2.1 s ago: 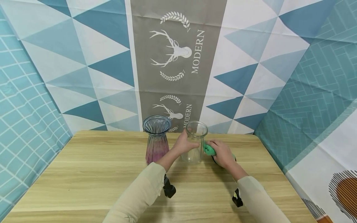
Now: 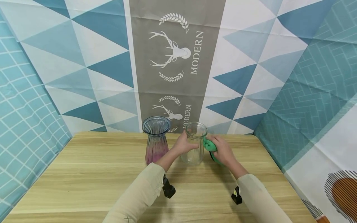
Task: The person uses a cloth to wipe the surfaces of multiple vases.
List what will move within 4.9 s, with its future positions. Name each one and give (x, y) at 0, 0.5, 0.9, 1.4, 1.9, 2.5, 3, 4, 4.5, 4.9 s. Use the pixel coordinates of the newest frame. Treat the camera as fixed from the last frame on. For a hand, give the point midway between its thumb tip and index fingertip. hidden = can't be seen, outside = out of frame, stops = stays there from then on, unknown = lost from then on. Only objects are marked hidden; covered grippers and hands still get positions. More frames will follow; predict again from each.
right hand: (208, 144) (206, 150) (205, 152) (207, 148) (210, 137) (208, 137) (207, 141) (207, 150) (210, 141) (208, 143)

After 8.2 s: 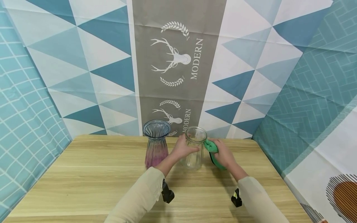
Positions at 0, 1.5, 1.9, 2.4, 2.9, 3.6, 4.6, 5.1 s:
green cloth: (213, 149) (210, 154) (210, 153) (212, 145) (210, 148) (209, 157) (211, 146) (209, 150)
right hand: (208, 146) (205, 152) (206, 150) (209, 142) (208, 145) (207, 155) (206, 141) (206, 147)

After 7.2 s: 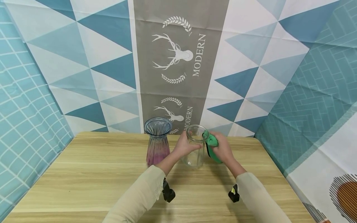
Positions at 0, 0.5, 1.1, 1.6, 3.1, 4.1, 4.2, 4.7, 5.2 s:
green cloth: (212, 144) (211, 148) (211, 154) (214, 147) (210, 150) (212, 149) (213, 148) (212, 143) (210, 145)
right hand: (206, 139) (208, 145) (206, 151) (208, 143) (207, 147) (206, 146) (206, 143) (205, 136) (204, 142)

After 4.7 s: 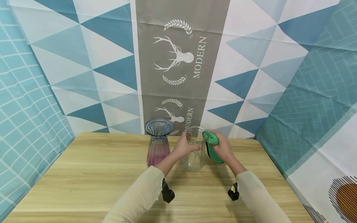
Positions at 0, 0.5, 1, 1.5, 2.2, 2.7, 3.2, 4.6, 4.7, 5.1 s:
green cloth: (213, 144) (210, 147) (210, 150) (211, 153) (214, 142) (210, 145) (210, 150) (212, 145) stops
right hand: (205, 137) (204, 143) (206, 148) (206, 150) (207, 136) (204, 140) (206, 148) (205, 139) (205, 137) (206, 136)

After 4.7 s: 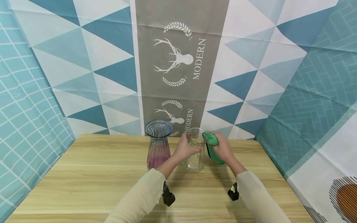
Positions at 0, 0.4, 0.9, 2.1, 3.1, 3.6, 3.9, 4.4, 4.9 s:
green cloth: (213, 144) (213, 144) (210, 146) (209, 153) (212, 144) (208, 147) (208, 150) stops
right hand: (205, 138) (206, 137) (203, 140) (205, 151) (204, 137) (203, 144) (205, 148) (205, 151) (203, 145)

